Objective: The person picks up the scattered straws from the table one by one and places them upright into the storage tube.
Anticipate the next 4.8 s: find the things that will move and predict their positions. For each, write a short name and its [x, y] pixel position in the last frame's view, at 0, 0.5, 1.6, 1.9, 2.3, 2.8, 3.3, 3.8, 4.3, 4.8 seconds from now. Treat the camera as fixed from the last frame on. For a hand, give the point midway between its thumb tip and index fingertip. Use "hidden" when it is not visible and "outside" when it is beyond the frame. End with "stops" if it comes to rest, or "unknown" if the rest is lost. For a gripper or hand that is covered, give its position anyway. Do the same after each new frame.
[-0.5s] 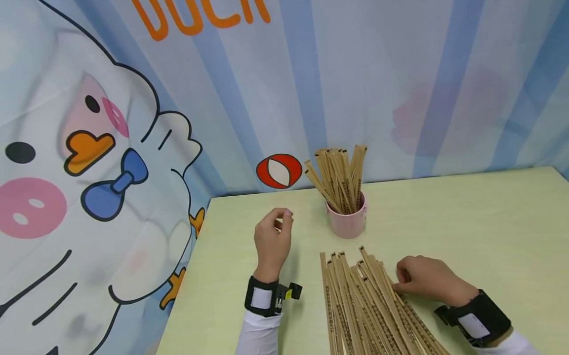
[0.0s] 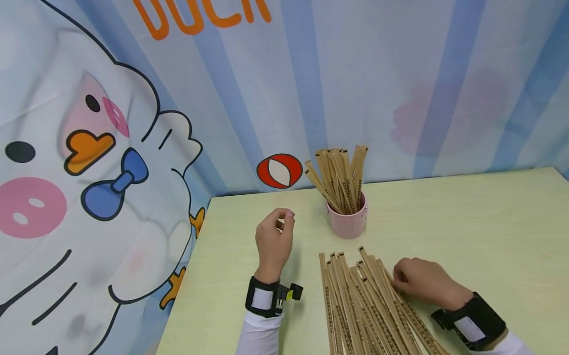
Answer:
paper-wrapped straw: [412, 314] [414, 303] [389, 153] [369, 167] [358, 182] [357, 185] [358, 186] [358, 186] [358, 186] hidden
left hand: [291, 211] [292, 211] [292, 211] [292, 211] [293, 211] [293, 212] [292, 212] [293, 213] [297, 215] [307, 241]
right hand: [388, 277] [392, 268] [388, 146] [367, 156] [358, 171] [355, 179] [367, 183] [399, 195] [405, 198] [403, 201]

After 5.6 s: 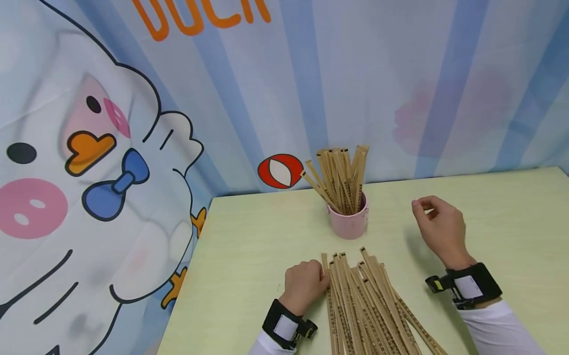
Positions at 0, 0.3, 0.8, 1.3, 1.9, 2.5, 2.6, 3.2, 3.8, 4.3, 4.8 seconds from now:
paper-wrapped straw: [329, 308] [330, 308] [323, 300] [306, 238] [307, 172] [323, 191] [324, 192] [326, 193] hidden hidden hidden
left hand: [317, 272] [319, 272] [314, 264] [294, 214] [296, 163] [313, 185] [314, 186] [315, 190] [299, 198] [299, 207] [296, 209]
right hand: [405, 202] [405, 203] [405, 203] [406, 203] [404, 203] [402, 205] [401, 205] [401, 206] [403, 206] [407, 206] [393, 252]

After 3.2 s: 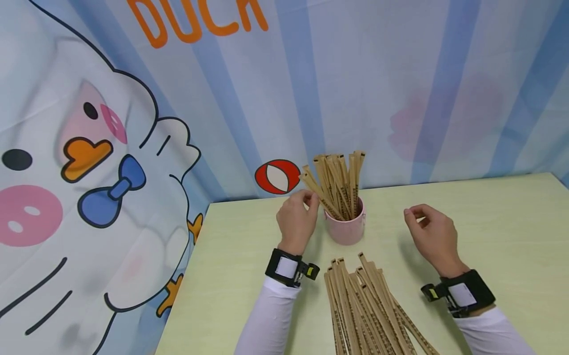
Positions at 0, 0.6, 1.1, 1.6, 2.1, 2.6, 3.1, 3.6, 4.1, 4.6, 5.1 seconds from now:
paper-wrapped straw: hidden hidden hidden [404, 325] [405, 325] [415, 313] [406, 265] [386, 172] [363, 174] [358, 189] [357, 191]
left hand: [312, 195] [296, 203] [296, 212] [294, 214] stops
right hand: [398, 210] [399, 211] [403, 211] [390, 257] [392, 294] [396, 284] [391, 242] [380, 172] [360, 170] [353, 187] [355, 195]

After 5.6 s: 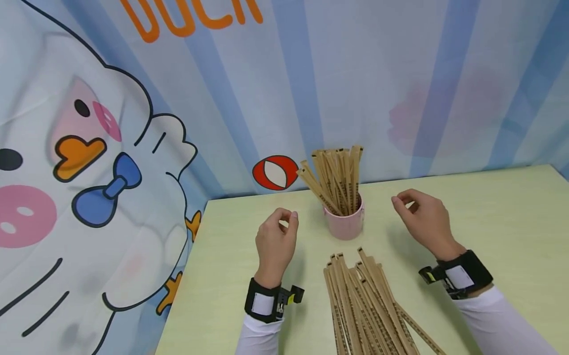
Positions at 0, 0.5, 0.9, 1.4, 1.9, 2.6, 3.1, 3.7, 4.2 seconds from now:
paper-wrapped straw: [333, 320] [333, 320] [333, 320] [333, 320] [335, 321] [323, 298] [303, 222] [314, 183] [322, 194]
left hand: [294, 213] [298, 215] [307, 226] [320, 268] [322, 280] [309, 256] [288, 199] [297, 170] [307, 186]
right hand: [386, 198] [401, 203] [403, 204] [404, 204] [404, 204] [402, 205] [400, 207] stops

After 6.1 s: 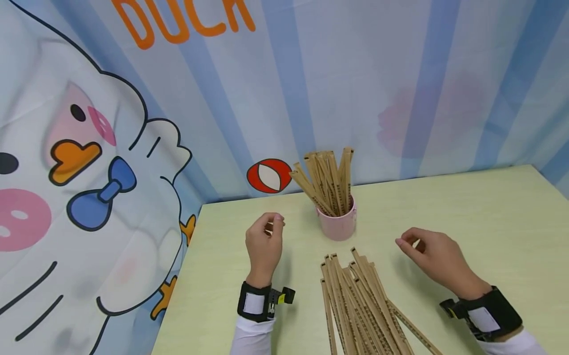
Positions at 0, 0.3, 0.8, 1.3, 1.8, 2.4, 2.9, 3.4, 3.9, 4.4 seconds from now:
paper-wrapped straw: [407, 321] [407, 321] [407, 321] [410, 323] [407, 327] [408, 314] [412, 271] [386, 151] [351, 174] [345, 187]
right hand: [389, 239] [392, 277] [392, 294] [390, 295] [388, 302] [390, 291] [392, 243] [381, 152] [347, 170] [340, 187]

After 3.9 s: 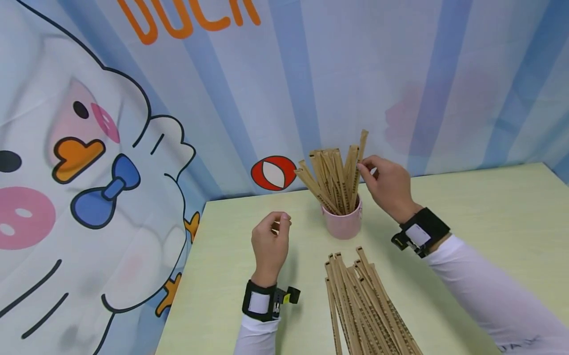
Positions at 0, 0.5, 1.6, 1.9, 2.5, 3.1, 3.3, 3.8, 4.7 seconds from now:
paper-wrapped straw: [357, 173] [350, 186] [351, 188] hidden hidden hidden hidden hidden hidden
paper-wrapped straw: [335, 328] [335, 328] [335, 328] [335, 328] [335, 329] [327, 327] [319, 317] [310, 252] [315, 185]
left hand: [288, 213] [289, 215] [291, 216] [298, 223] [321, 288] [317, 289] [308, 280] [292, 219] [299, 174]
right hand: [353, 168] [346, 185] [394, 200] [393, 203] [395, 203] [394, 203] [393, 204] [391, 207] [392, 208]

